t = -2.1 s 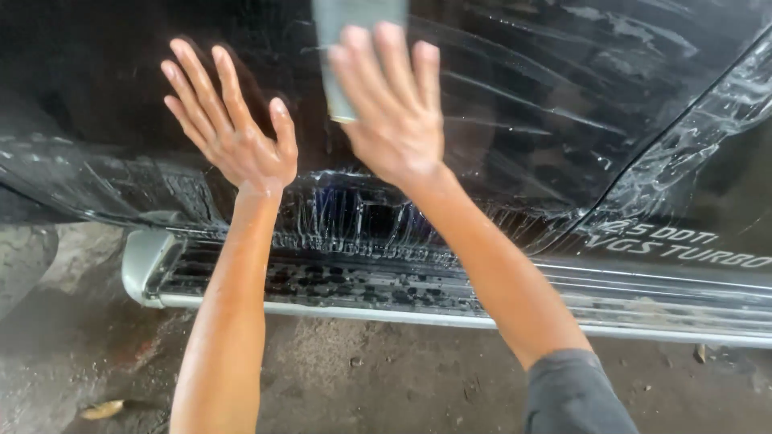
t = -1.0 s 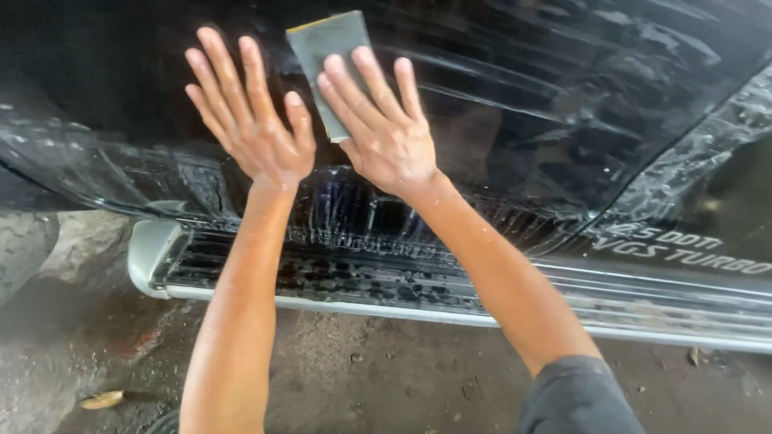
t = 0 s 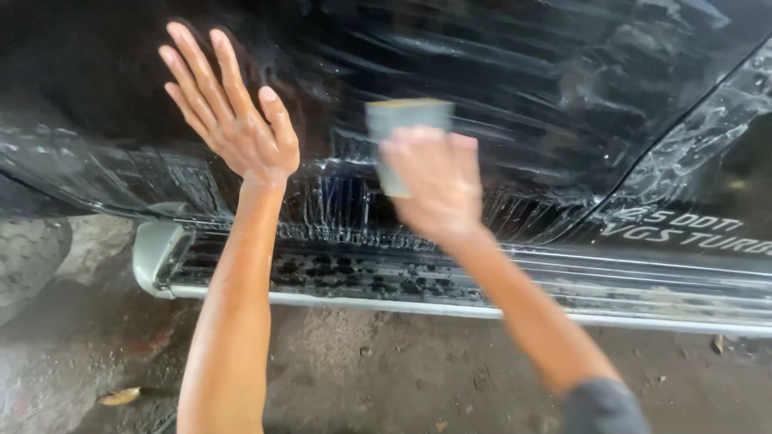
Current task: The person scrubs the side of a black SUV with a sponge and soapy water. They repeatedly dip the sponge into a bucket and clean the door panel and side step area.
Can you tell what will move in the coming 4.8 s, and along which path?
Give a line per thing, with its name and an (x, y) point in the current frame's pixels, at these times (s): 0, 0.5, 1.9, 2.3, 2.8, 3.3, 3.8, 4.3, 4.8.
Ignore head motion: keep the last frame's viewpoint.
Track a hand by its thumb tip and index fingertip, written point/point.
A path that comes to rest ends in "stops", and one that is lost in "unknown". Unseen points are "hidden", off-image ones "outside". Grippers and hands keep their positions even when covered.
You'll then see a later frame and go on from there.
flat gray scrubbing sponge pad: (410, 142) (518, 175) (601, 145) (704, 20) (607, 95) (568, 379) (500, 376) (385, 405) (238, 426)
left hand: (256, 83)/(208, 27) (257, 82)/(209, 27) (238, 65)/(182, 11) (219, 70)/(166, 18) (229, 85)/(176, 30) outside outside (370, 430)/(366, 405) outside
right hand: (399, 167)/(388, 136) (477, 191)/(481, 171) (584, 155)/(608, 125) (634, 87)/(667, 47) (568, 137)/(595, 104) (570, 387)/(568, 390) (508, 389)/(508, 391) (398, 398)/(390, 399) (426, 417)/(422, 406)

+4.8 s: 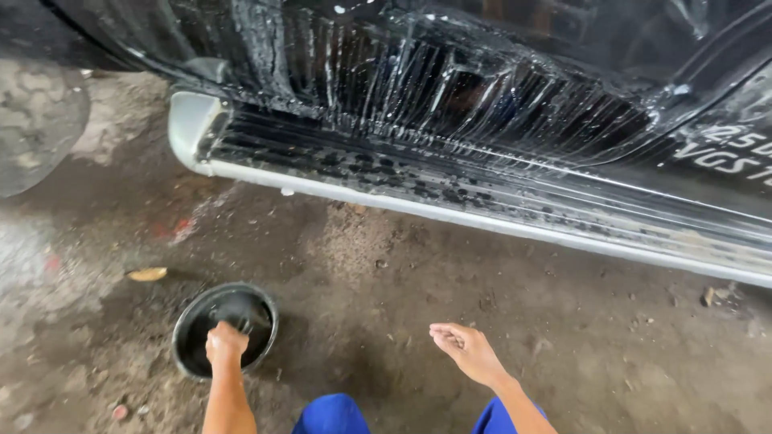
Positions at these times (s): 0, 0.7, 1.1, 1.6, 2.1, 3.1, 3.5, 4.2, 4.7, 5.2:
flat gray scrubbing sponge pad: (232, 316) (243, 325) (219, 27) hidden outside outside outside outside outside hidden
left hand: (240, 334)/(231, 330) (247, 327)/(235, 323) (289, 50)/(177, 5) unknown
right hand: (438, 338)/(434, 328) (474, 304)/(467, 293) outside unknown

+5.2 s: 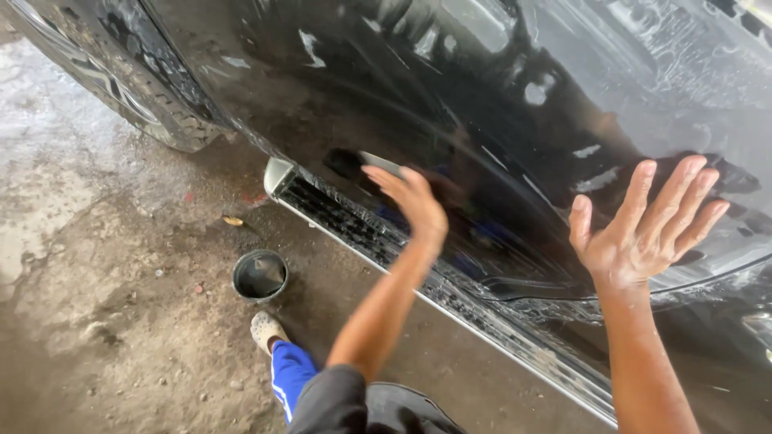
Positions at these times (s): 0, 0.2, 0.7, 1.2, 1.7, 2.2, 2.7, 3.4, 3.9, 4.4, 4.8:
flat gray scrubbing sponge pad: (384, 166) (329, 135) (408, 147) (447, 185) (381, 176) (326, 164) (324, 164) (385, 200) (348, 175) (311, 134) (332, 125)
left hand: (398, 166)/(363, 165) (358, 140)/(329, 145) (450, 164)/(395, 152) (448, 177)/(398, 167) (396, 175)/(363, 176) (346, 166)/(326, 171) (344, 171)/(323, 174) (396, 200)/(367, 198) (365, 176)/(341, 179) (332, 133)/(311, 140) (358, 127)/(323, 129)
right hand: (587, 198)/(655, 158) (591, 202)/(657, 159) (590, 199)/(658, 159) (587, 196)/(655, 155) (588, 204)/(657, 163) (585, 201)/(653, 161) (590, 197)/(662, 158) (591, 195)/(662, 157) (592, 194)/(666, 153) (596, 186)/(671, 141) (596, 182)/(670, 137)

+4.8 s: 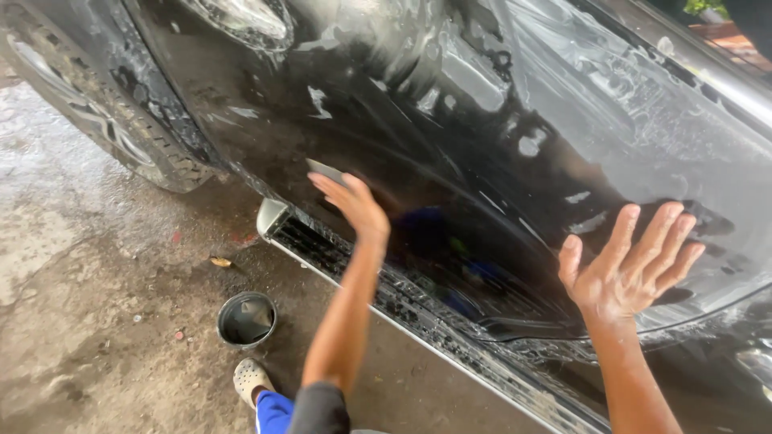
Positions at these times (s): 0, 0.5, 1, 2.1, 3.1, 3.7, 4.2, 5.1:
flat gray scrubbing sponge pad: (328, 174) (312, 142) (409, 135) (315, 105) (367, 200) (358, 219) (340, 193) (336, 220)
left hand: (354, 177)/(318, 176) (353, 157)/(308, 153) (453, 172)/(403, 139) (372, 129)/(323, 109) (388, 203)/(355, 202) (374, 220)/(345, 219) (355, 194)/(329, 195) (327, 229)/(334, 230)
right hand: (576, 237)/(637, 202) (580, 238)/(641, 204) (578, 231)/(642, 193) (580, 231)/(642, 189) (579, 232)/(640, 195) (574, 232)/(638, 193) (596, 212)/(661, 173) (340, 210)/(370, 190)

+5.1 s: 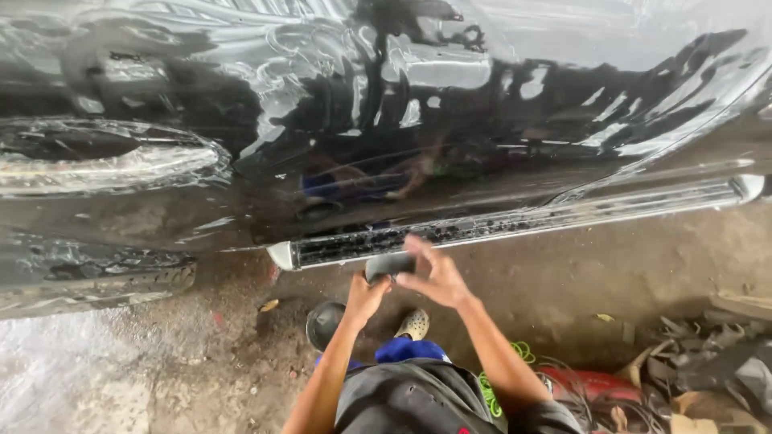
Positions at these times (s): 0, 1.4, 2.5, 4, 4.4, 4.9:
flat gray scrubbing sponge pad: (390, 266) (514, 221) (506, 209) (623, 202) (623, 201) (648, 196)
left hand: (390, 279)/(392, 273) (413, 192)/(441, 174) (415, 193)/(423, 153) stops
right hand: (406, 271)/(413, 240) (508, 217)/(497, 214) (506, 205)/(530, 210) (596, 195)/(618, 201) (601, 193)/(623, 201) (627, 186)/(647, 192)

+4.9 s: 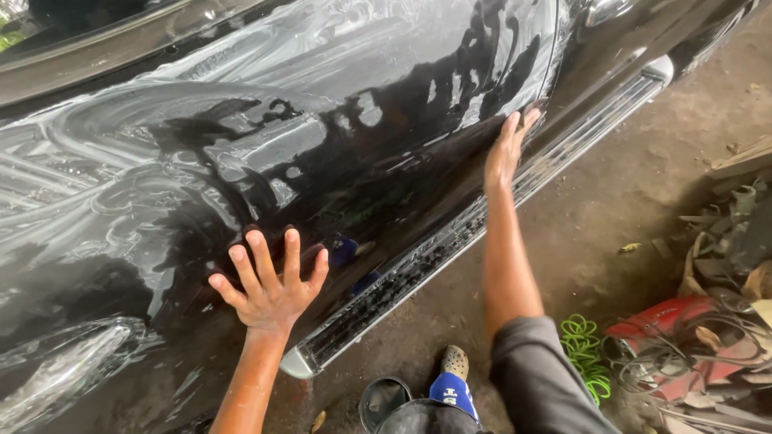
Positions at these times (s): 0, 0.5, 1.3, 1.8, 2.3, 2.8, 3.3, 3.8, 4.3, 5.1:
flat gray scrubbing sponge pad: (531, 119) (503, 144) (480, 172) (477, 176) (476, 186) (501, 152) (502, 152) (474, 154) (429, 201) (479, 184)
right hand: (506, 124)/(531, 116) (486, 150)/(504, 146) (466, 176)/(483, 169) (464, 184)/(476, 179) (464, 191)/(470, 186) (493, 160)/(488, 162) (481, 159)/(505, 152) (443, 174)/(477, 160) (408, 213)/(444, 195) (461, 194)/(473, 187)

